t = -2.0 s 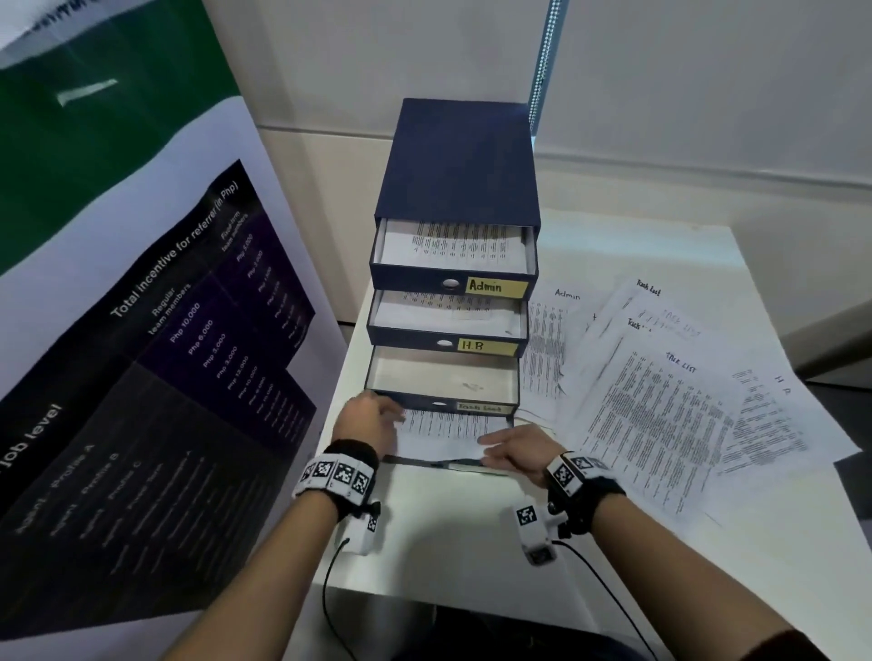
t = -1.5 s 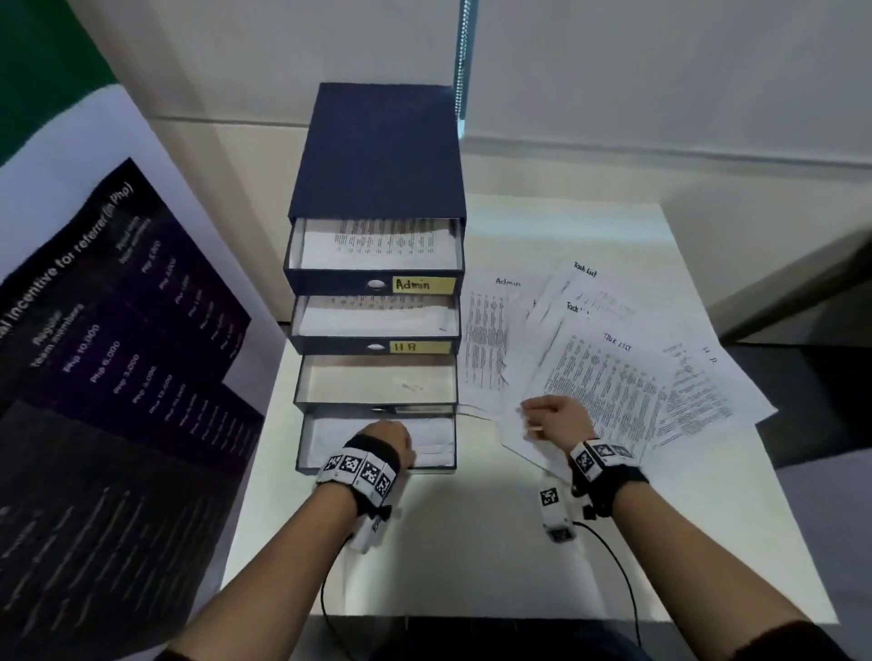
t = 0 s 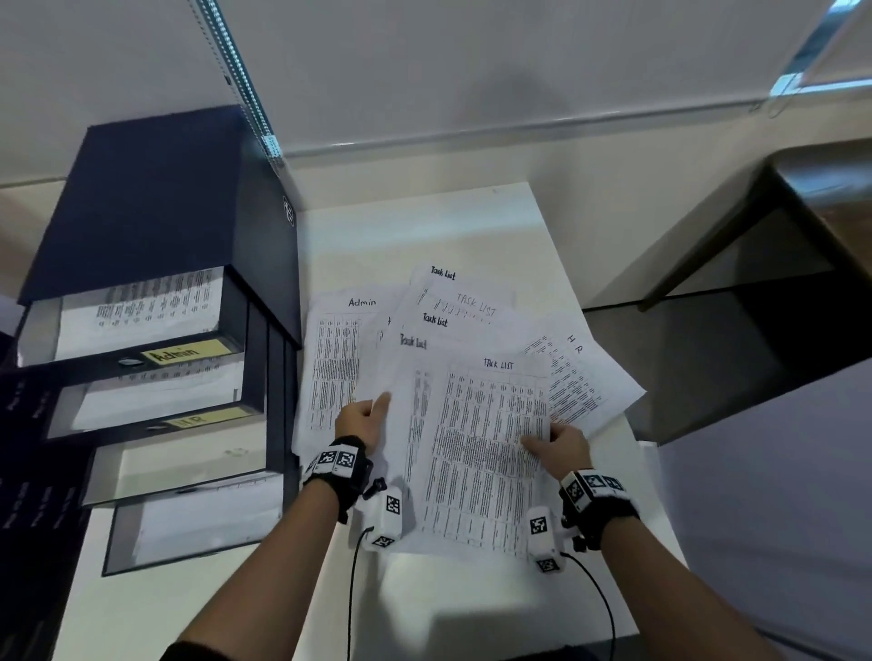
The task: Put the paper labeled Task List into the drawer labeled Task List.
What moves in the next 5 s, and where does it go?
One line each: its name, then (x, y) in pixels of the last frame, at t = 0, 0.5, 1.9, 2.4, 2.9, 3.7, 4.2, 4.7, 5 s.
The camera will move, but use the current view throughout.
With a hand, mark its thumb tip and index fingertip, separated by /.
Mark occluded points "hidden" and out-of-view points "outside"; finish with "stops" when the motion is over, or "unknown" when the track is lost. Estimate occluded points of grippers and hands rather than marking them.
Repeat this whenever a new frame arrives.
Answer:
Task List papers: (480, 450) (453, 480) (194, 565) (173, 501) (196, 449) (174, 456) stops
Task List paper bundle: hidden hidden (403, 455) (403, 455) (403, 455) (421, 466) (456, 409) (460, 403) (459, 389)
left hand: (394, 394)/(370, 421) (405, 446)/(370, 441) (68, 548)/(57, 478) (105, 512)/(102, 474) (172, 487)/(190, 477) (325, 408)/(335, 402) (390, 385)/(377, 377) (434, 370)/(416, 347) (417, 357)/(413, 354)
right hand: (525, 439)/(531, 433) (490, 460)/(509, 444) (230, 513)/(211, 497) (189, 527)/(199, 490) (225, 451)/(226, 438) (426, 462)/(483, 427) (484, 389)/(510, 403) (495, 373)/(520, 387) (497, 363)/(535, 352)

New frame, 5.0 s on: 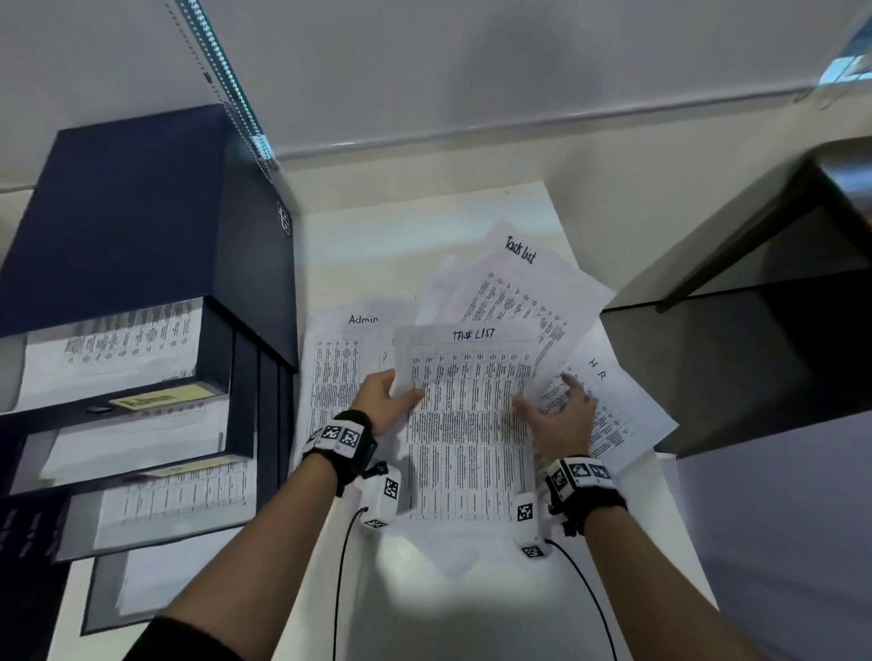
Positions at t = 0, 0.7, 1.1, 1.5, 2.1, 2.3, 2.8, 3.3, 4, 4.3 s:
Task List paper bundle: (470, 429) (420, 414) (388, 415) (384, 448) outside outside outside outside outside (123, 635)
left hand: (423, 390)/(419, 385) (367, 404)/(351, 373) (322, 395)/(324, 393) (312, 424)/(317, 423) (128, 614)/(119, 536) (69, 601)/(62, 645) (74, 597)/(63, 560) (90, 660)/(116, 601) outside/(56, 573) (33, 606)/(62, 551)
right hand: (512, 397)/(554, 382) (479, 408)/(496, 377) (474, 406)/(465, 377) (456, 433)/(458, 412) (256, 573)/(277, 492) (240, 591)/(240, 556) (276, 606)/(286, 561) (210, 621)/(247, 572) (162, 586)/(247, 552) (171, 564)/(230, 553)

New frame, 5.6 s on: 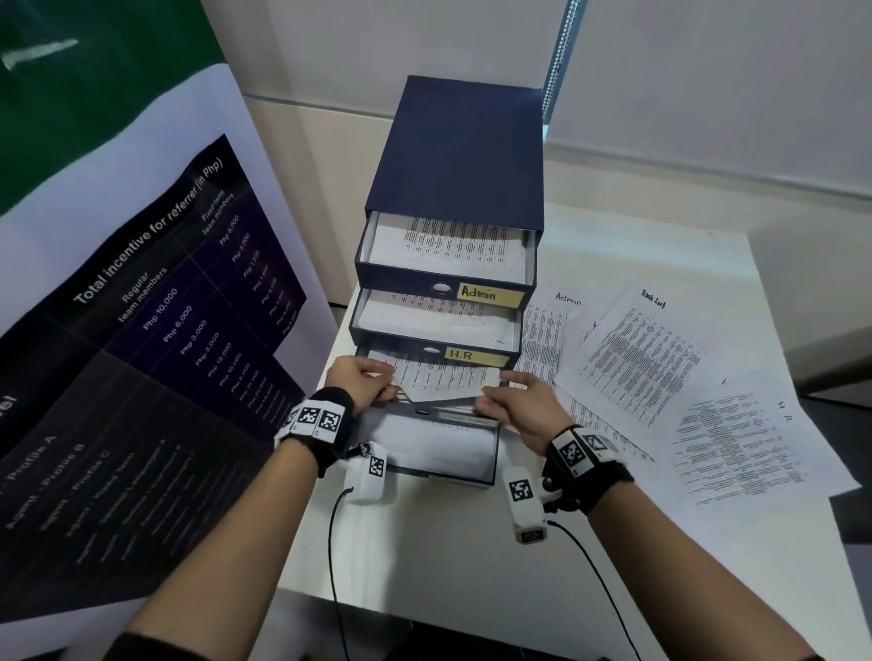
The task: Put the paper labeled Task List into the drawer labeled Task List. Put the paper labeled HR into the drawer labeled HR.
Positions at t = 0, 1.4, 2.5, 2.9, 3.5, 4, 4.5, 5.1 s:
Task List sheet: (638, 361) (630, 408) (517, 489) (423, 417) (443, 382) (439, 388) (420, 385) (420, 385)
left hand: (384, 382)/(389, 377) (600, 395)/(575, 379) (461, 414)/(453, 353) (377, 431)/(381, 406) (403, 380)/(407, 378) (460, 393)/(449, 398) (588, 420)/(582, 406) (706, 430)/(684, 399)
right hand: (487, 394)/(499, 381) (673, 432)/(680, 454) (571, 495)/(545, 447) (476, 430)/(466, 401) (480, 411)/(476, 400) (602, 425)/(603, 416) (642, 437)/(659, 436) (779, 489)/(819, 506)

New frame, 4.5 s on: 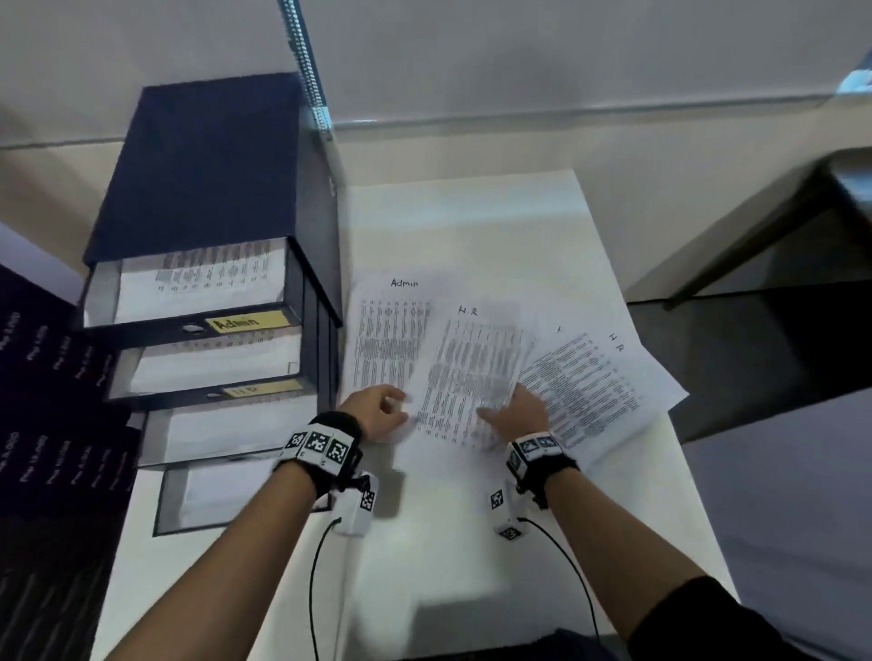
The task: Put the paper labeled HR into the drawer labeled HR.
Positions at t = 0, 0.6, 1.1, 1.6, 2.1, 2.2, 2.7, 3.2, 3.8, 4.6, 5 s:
HR paper bundle: (586, 391) (596, 397) (550, 390) (534, 387) (497, 358) (488, 372) (469, 357) (296, 468) (213, 418) (239, 359) (212, 364)
left hand: (408, 414)/(408, 398) (544, 381)/(525, 354) (524, 380)/(499, 362) (506, 386)/(492, 354) (464, 361)/(442, 367) (460, 374)/(440, 377) (407, 351)/(390, 370) (181, 452)/(155, 378) (90, 427)/(89, 402) (197, 377)/(215, 388) (288, 347)/(303, 340)
right hand: (481, 409)/(498, 402) (613, 420)/(656, 422) (582, 416)/(597, 409) (563, 406)/(575, 407) (541, 382)/(543, 376) (535, 388)/(538, 385) (513, 376)/(518, 368) (309, 434)/(302, 400) (223, 447)/(232, 406) (248, 361)/(250, 353) (499, 389)/(520, 376)

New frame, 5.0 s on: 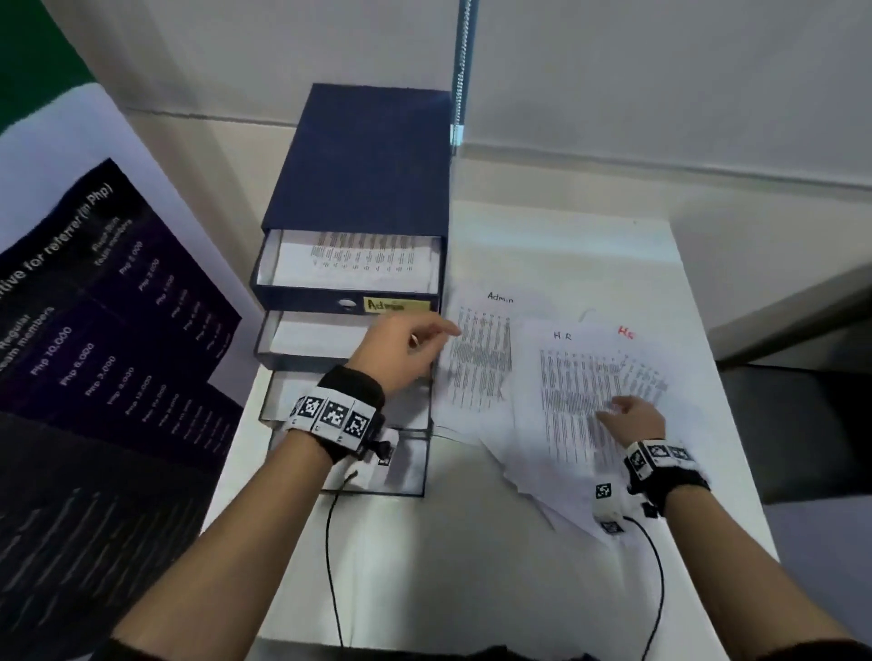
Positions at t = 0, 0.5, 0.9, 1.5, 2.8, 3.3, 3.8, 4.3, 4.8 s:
HR paper bundle: (579, 406) (581, 394) (642, 436) (633, 422) (592, 388) (400, 454) (342, 373) (366, 334) (339, 338)
left hand: (445, 338)/(459, 334) (525, 417)/(515, 387) (556, 392)/(543, 379) (564, 379)/(558, 377) (545, 356)/(522, 376) (319, 370)/(315, 336) (260, 376)/(267, 362) (342, 360)/(347, 357) (412, 337)/(416, 333)
right hand: (594, 416)/(612, 408) (611, 413)/(617, 427) (656, 467)/(665, 469) (651, 448)/(669, 440) (627, 405)/(635, 384) (442, 430)/(430, 395) (381, 406)/(375, 381) (400, 344)/(402, 336) (548, 393)/(549, 386)

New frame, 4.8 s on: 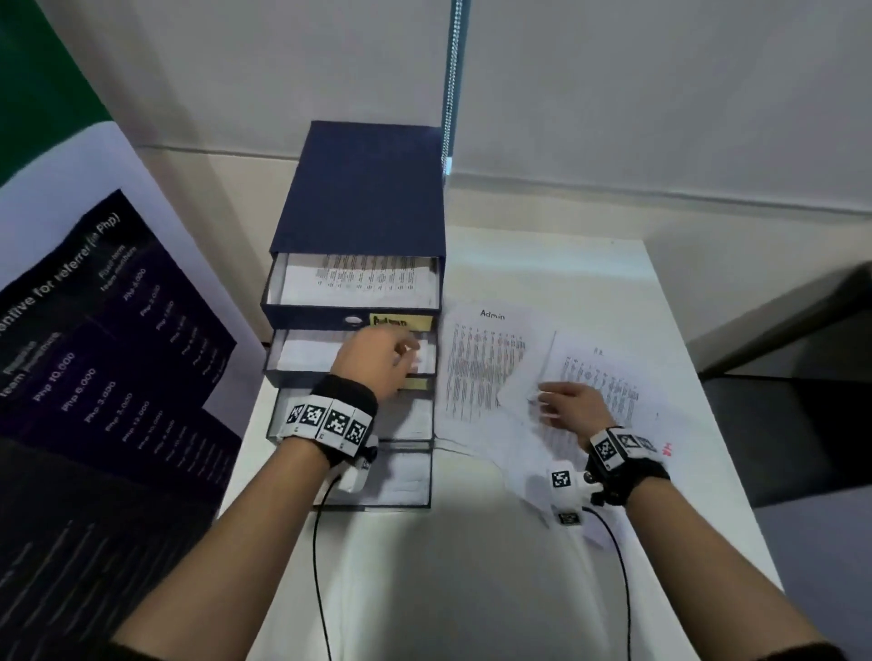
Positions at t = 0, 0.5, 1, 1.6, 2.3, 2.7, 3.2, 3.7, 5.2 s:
HR paper bundle: (597, 395) (588, 414) (626, 422) (640, 460) (607, 457) (642, 391) (569, 398) (386, 459) (357, 353)
left hand: (417, 349)/(420, 346) (532, 436)/(522, 426) (582, 442)/(553, 429) (548, 436)/(527, 431) (575, 440)/(541, 421) (594, 399)/(573, 403) (519, 364)/(502, 357) (305, 422)/(298, 383) (395, 358)/(392, 361)
right hand: (545, 400)/(545, 394) (594, 461)/(638, 445) (657, 450)/(664, 470) (669, 501)/(676, 497) (625, 494)/(641, 489) (665, 426)/(671, 416) (624, 404)/(644, 366) (437, 425)/(425, 401) (528, 389)/(524, 381)

